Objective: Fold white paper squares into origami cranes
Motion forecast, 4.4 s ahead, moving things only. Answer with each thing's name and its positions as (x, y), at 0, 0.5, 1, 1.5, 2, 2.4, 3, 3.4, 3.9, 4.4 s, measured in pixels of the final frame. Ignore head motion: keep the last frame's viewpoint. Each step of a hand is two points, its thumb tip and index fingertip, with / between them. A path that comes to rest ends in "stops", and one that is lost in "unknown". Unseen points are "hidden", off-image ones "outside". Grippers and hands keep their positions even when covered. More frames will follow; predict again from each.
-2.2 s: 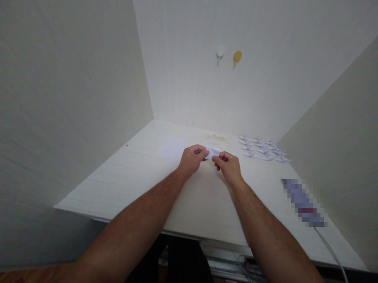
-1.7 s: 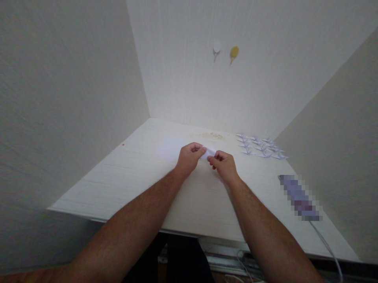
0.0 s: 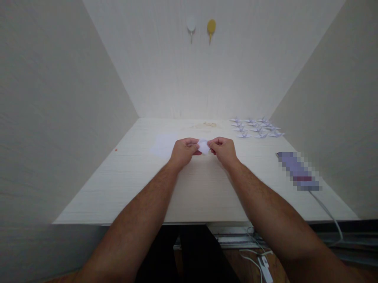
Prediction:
left hand: (202, 146)/(201, 143) (200, 146)/(199, 143) (203, 150)/(200, 146) (204, 152)/(201, 143) (204, 153)/(202, 147) (205, 150)/(199, 154) (205, 150)/(201, 150) (198, 145)/(194, 141) (199, 147)/(199, 141) (199, 147)/(199, 141)
right hand: (208, 142)/(209, 145) (207, 143)/(208, 145) (206, 145)/(207, 146) (205, 145)/(207, 147) (206, 143)/(209, 146) (208, 142)/(210, 145) (207, 142)/(210, 146) (207, 145)/(206, 142) (205, 148)/(204, 145) (206, 150)/(202, 147)

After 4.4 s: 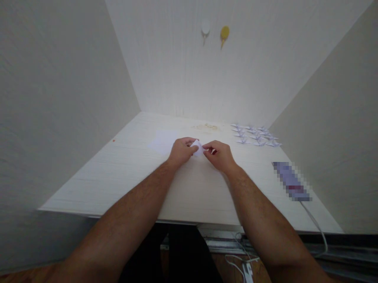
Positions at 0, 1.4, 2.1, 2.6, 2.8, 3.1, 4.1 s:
left hand: (199, 148)/(199, 142) (202, 158)/(201, 150) (200, 159)/(201, 151) (200, 159)/(201, 152) (201, 159)/(202, 152) (201, 159)/(203, 153) (202, 160)/(203, 159)
right hand: (205, 151)/(202, 148) (208, 153)/(207, 150) (208, 153)/(208, 151) (207, 152)/(209, 151) (208, 151)/(209, 150) (209, 151)/(210, 150) (209, 151)/(213, 147)

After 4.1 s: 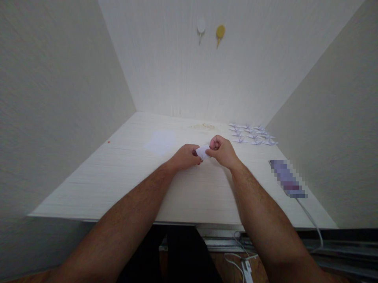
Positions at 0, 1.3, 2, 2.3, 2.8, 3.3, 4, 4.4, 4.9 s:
small folded white paper: (203, 152) (205, 149) (201, 150) (200, 149) (201, 145) (202, 150) (199, 145) (200, 148) (198, 150)
left hand: (201, 160)/(201, 159) (204, 151)/(202, 153) (201, 144)/(199, 147) (199, 142)/(198, 145) (200, 144)/(198, 139) (202, 148)/(200, 149) (200, 148)/(199, 146) (202, 146)/(201, 149) (200, 145)/(201, 150)
right hand: (207, 151)/(212, 147) (206, 152)/(211, 143) (201, 150)/(205, 154) (200, 153)/(205, 154) (206, 145)/(208, 146) (204, 147)/(207, 148) (203, 146)/(207, 145) (204, 146)/(204, 145) (205, 148)/(202, 149)

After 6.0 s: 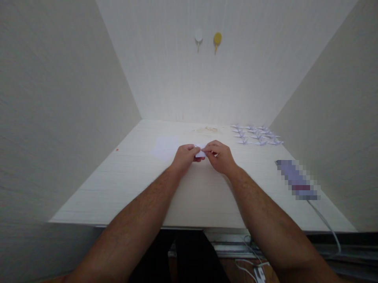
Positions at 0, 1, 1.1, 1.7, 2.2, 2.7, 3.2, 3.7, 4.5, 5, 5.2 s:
right hand: (207, 151)/(202, 152) (205, 150)/(207, 154) (205, 150)/(207, 155) (204, 153)/(208, 155) (203, 152)/(206, 156) (204, 153)/(208, 156) (205, 156)/(208, 156) (204, 156)/(208, 156) stops

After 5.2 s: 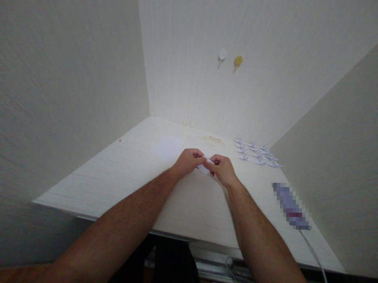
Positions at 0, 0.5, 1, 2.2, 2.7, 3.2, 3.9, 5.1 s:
small folded white paper: (206, 166) (204, 166) (205, 164) (203, 165) (203, 162) (206, 159) (206, 162) (206, 158)
left hand: (206, 160)/(204, 161) (206, 158)/(203, 161) (206, 158)/(202, 160) (205, 156)/(202, 160) (203, 152)/(202, 157) (206, 159)/(203, 163) (206, 166)/(203, 167) (203, 154)/(202, 150)
right hand: (203, 163)/(209, 166) (204, 164)/(208, 167) (205, 163)/(208, 166) (204, 162)/(207, 167) (205, 159)/(209, 167) (208, 157)/(212, 165) (209, 160)/(211, 162) (211, 155)/(210, 158)

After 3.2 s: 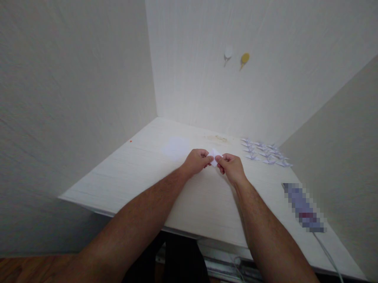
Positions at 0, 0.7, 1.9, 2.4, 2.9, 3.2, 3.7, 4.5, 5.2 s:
left hand: (213, 158)/(210, 162) (214, 165)/(211, 167) (210, 154)/(209, 149) (213, 158)/(210, 158) (211, 159)/(213, 156) (212, 157)/(211, 156) (213, 157)/(210, 155) (213, 158)/(209, 155) (213, 157)/(211, 152)

